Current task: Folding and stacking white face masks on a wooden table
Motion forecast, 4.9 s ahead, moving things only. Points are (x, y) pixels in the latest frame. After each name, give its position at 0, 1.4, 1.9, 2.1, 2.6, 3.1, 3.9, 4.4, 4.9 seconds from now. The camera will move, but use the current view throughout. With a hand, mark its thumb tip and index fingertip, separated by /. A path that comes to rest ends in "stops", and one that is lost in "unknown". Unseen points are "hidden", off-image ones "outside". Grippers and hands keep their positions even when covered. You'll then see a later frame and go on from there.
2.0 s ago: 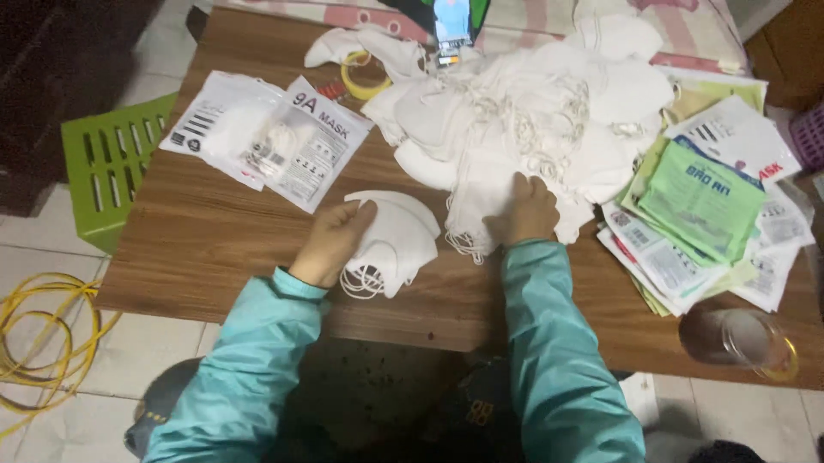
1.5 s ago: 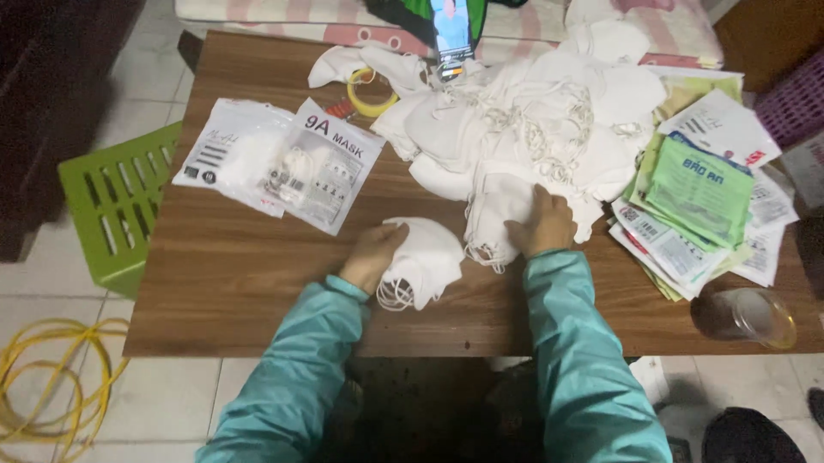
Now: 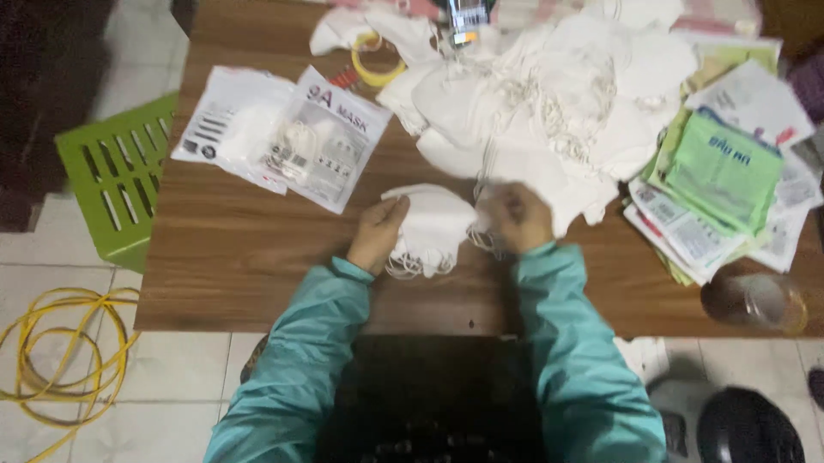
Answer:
stack of white face masks: (429, 228) (438, 247) (431, 236) (439, 236) (430, 236) (434, 243) stops
white face mask: hidden hidden (501, 207) (502, 205) (433, 249) hidden hidden hidden hidden
left hand: (409, 198)/(418, 203) (424, 223)/(429, 223) (418, 221)/(420, 209) (420, 218)/(421, 190) (419, 204)/(426, 209) (422, 216)/(424, 216) (420, 214)/(422, 212) (421, 210)/(422, 212) (427, 218)/(427, 220)
right hand: (490, 202)/(495, 193) (466, 216)/(469, 202) (520, 201)/(525, 189) (522, 197)/(524, 190) (450, 222)/(453, 213) (555, 233)/(562, 227) (571, 276)/(580, 268) (549, 269)/(554, 255) (495, 270)/(495, 282)

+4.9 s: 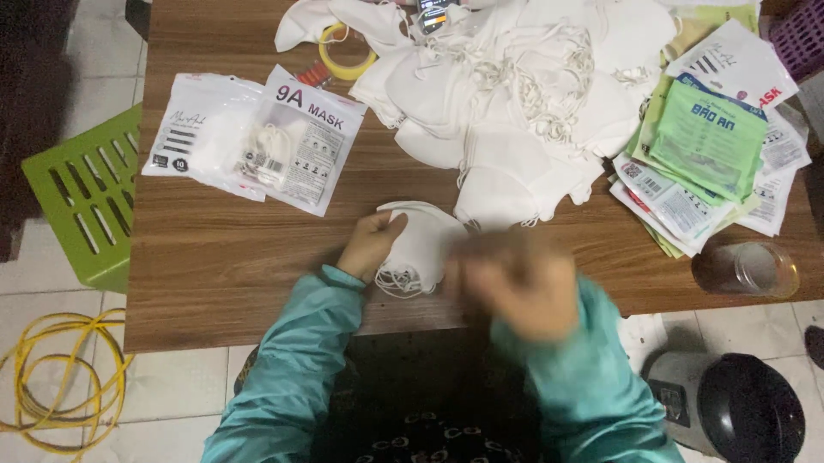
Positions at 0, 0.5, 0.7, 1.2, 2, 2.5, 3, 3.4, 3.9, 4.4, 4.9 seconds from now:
white face mask: (494, 197) (494, 197) (494, 197) (494, 197) (487, 198) (481, 185) (431, 234) hidden hidden hidden hidden
white face mask: hidden hidden hidden hidden hidden hidden hidden hidden (487, 198) (444, 211) (422, 237)
left hand: (412, 215)/(412, 217) (393, 208)/(394, 207) (386, 201)/(389, 196) (384, 197)/(394, 195) (387, 197)/(398, 198) (384, 197)/(395, 196) (396, 201)/(409, 199) (391, 203)/(401, 202) (393, 202)/(402, 200) (387, 200)/(397, 199) (397, 206)/(404, 205)
right hand: (477, 279)/(477, 291) (500, 197)/(507, 167) (499, 191)/(501, 173) (494, 201)/(501, 179) (508, 182)/(511, 176) (506, 163)/(511, 162) (440, 203)/(446, 196) (462, 192)/(464, 181) (506, 182)/(511, 169) (461, 191)/(467, 181) (433, 211)/(437, 203)

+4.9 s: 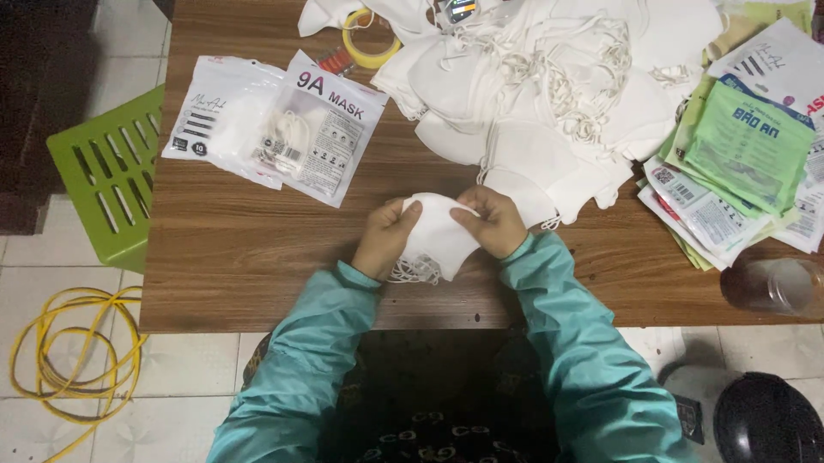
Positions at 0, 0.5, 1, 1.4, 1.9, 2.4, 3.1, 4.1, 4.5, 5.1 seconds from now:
white face mask: hidden (508, 199) (509, 176) (499, 183) (440, 237) hidden hidden hidden hidden hidden
white face mask: hidden hidden hidden hidden hidden (515, 172) (454, 224) hidden hidden hidden
white face mask: hidden hidden hidden hidden hidden hidden hidden (517, 158) (517, 158) (469, 200)
left hand: (417, 203)/(424, 202) (418, 202)/(424, 200) (412, 202)/(420, 201) (410, 199)/(416, 198) (415, 202)/(422, 202) (416, 210)/(417, 196) (427, 201)/(432, 204) (414, 209)/(416, 205) (414, 200)/(420, 194) (397, 190)/(410, 188)
right hand: (453, 210)/(457, 201) (517, 203)/(534, 171) (537, 165)/(541, 157) (534, 166)/(527, 159) (450, 211)/(447, 206) (526, 188)/(552, 159) (478, 210)/(477, 200) (537, 170)/(557, 141) (539, 173)/(560, 136) (492, 175)/(499, 167)

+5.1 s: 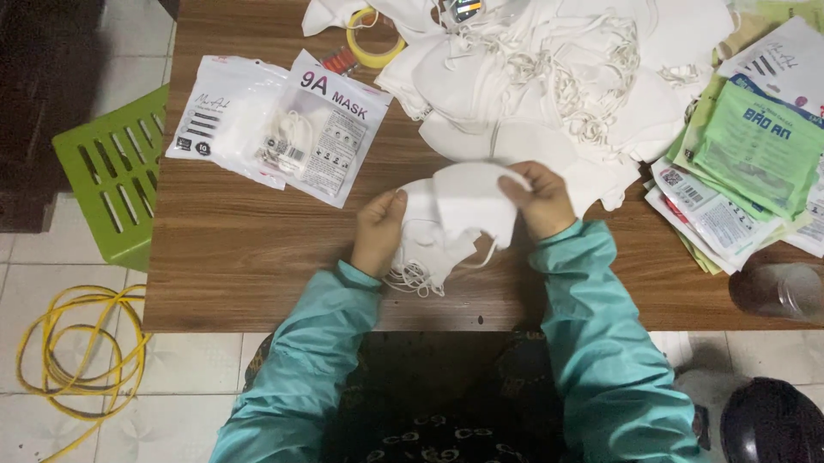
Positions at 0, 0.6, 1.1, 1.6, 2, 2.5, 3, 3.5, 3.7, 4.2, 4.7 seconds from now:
stack of white face masks: (426, 238) (420, 230) (410, 216) (421, 215) (420, 218) (423, 221) (417, 216) (434, 224) stops
white face mask: (474, 202) (419, 204) hidden hidden hidden hidden hidden hidden hidden hidden hidden
white face mask: hidden hidden hidden hidden hidden (529, 173) (503, 176) (443, 225) (442, 225) hidden hidden
left hand: (401, 192)/(413, 189) (381, 183)/(393, 185) (359, 173)/(373, 176) (390, 188)/(396, 182) (394, 187)/(400, 184) (398, 190)/(403, 188) (400, 192)/(407, 184) (414, 196)/(422, 187) stops
right hand: (497, 177)/(504, 169) (431, 242)/(447, 208) (446, 233)/(454, 196) (538, 182)/(562, 146) (540, 177)/(554, 152) (543, 180)/(558, 158) (517, 175)/(527, 168) (455, 206)/(458, 204) (454, 204)/(458, 200) (517, 174)/(532, 149) (531, 181)/(550, 147)

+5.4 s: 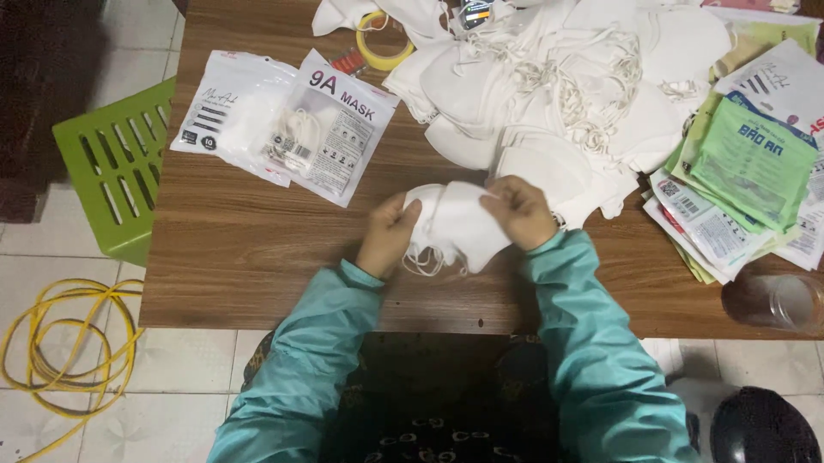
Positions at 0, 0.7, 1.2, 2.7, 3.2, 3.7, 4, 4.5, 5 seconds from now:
white face mask: hidden hidden hidden (522, 183) (508, 187) (452, 231) hidden hidden hidden
white face mask: hidden hidden hidden hidden hidden hidden (541, 172) (541, 172) (524, 180)
right hand: (478, 196)/(485, 186) (517, 182)/(528, 158) (534, 186)/(547, 157) (533, 191)/(550, 157) (525, 177)/(531, 172) (463, 211)/(467, 204) (476, 197)/(482, 189) (539, 188)/(577, 145) (536, 174)/(547, 168)

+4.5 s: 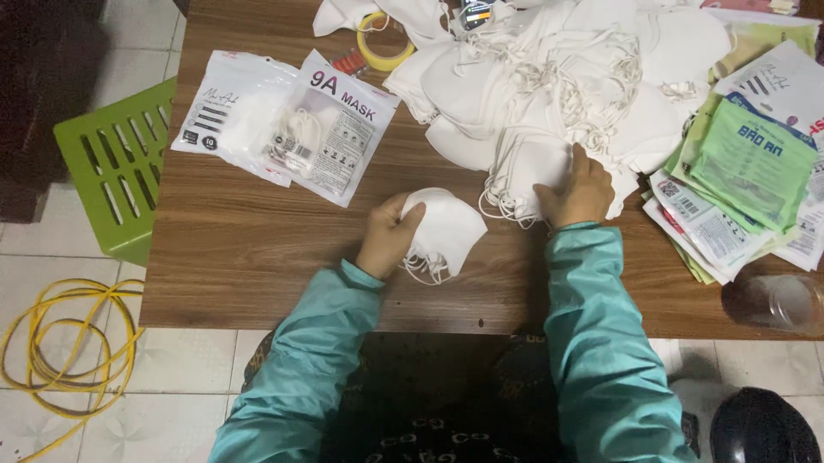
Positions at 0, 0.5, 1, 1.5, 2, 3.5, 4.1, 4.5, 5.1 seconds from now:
stack of white face masks: (445, 230) (438, 225) (442, 233) (444, 231) (446, 229) (451, 258) (440, 300) (425, 289) (451, 309)
white face mask: (538, 176) (524, 181) (447, 237) (444, 234) hidden hidden hidden hidden hidden
white face mask: hidden hidden (540, 172) (540, 172) (533, 177) (477, 264) hidden hidden hidden
left hand: (424, 203)/(427, 196) (416, 198)/(419, 193) (427, 202)/(430, 193) (435, 213)/(438, 193) (432, 213)/(438, 195) (441, 231)/(436, 218) (413, 268)/(406, 248) (381, 267)/(396, 262) (425, 275)/(438, 269)
right hand: (539, 189)/(577, 146) (536, 175)/(547, 169) (454, 223)/(464, 212) (451, 221)/(461, 210) (541, 190)/(568, 154) (481, 239)/(486, 229) (483, 323)/(460, 282) (428, 312)/(437, 273) (464, 308)/(458, 292)

